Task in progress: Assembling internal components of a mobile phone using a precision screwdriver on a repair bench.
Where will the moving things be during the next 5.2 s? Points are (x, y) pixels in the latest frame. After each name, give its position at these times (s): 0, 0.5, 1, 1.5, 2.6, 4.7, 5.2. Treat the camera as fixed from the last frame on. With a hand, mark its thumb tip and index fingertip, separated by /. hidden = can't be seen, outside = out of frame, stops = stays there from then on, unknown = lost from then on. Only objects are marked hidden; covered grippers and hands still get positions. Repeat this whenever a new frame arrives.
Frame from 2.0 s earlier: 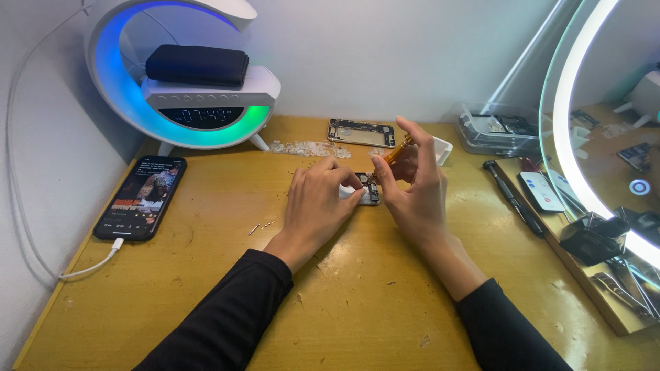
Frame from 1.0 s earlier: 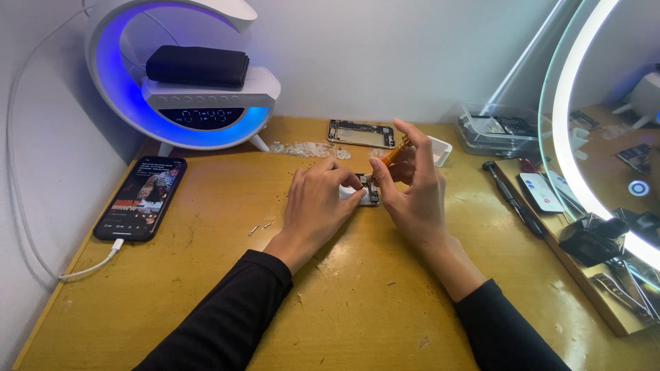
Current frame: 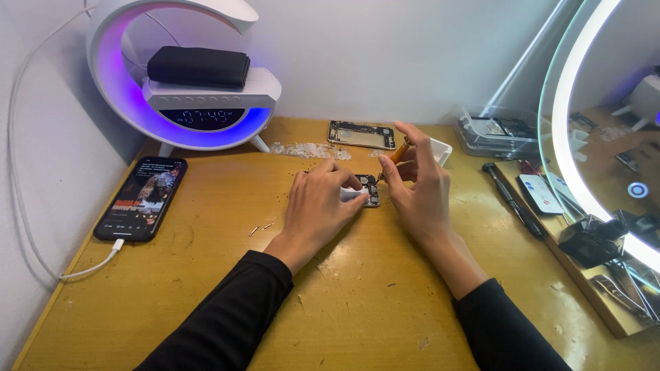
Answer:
gold precision screwdriver: (396, 158) (396, 157) (396, 158) (396, 158) (394, 158) (413, 149) (412, 149)
right hand: (380, 160)/(397, 121) (381, 160)/(396, 121) (379, 160)/(394, 121) (380, 160)/(395, 121) (378, 162)/(390, 123) (400, 154)/(426, 112) (397, 153)/(424, 113)

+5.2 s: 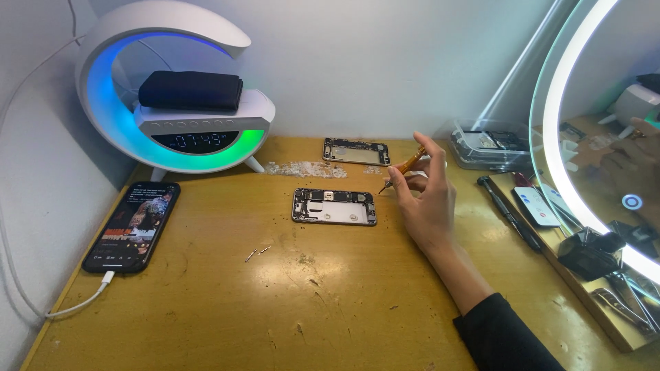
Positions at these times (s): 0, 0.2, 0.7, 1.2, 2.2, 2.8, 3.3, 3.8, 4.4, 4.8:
gold precision screwdriver: (405, 168) (405, 169) (410, 223) (409, 260) (413, 271) (415, 274) (413, 274) (424, 269) (404, 185) (396, 188)
right hand: (390, 172)/(416, 132) (391, 173)/(422, 133) (400, 225)/(427, 183) (398, 261)/(428, 217) (394, 273)/(440, 228) (393, 276)/(442, 232) (392, 278)/(441, 234) (403, 267)/(453, 228) (388, 190)/(420, 147) (380, 195)/(406, 152)

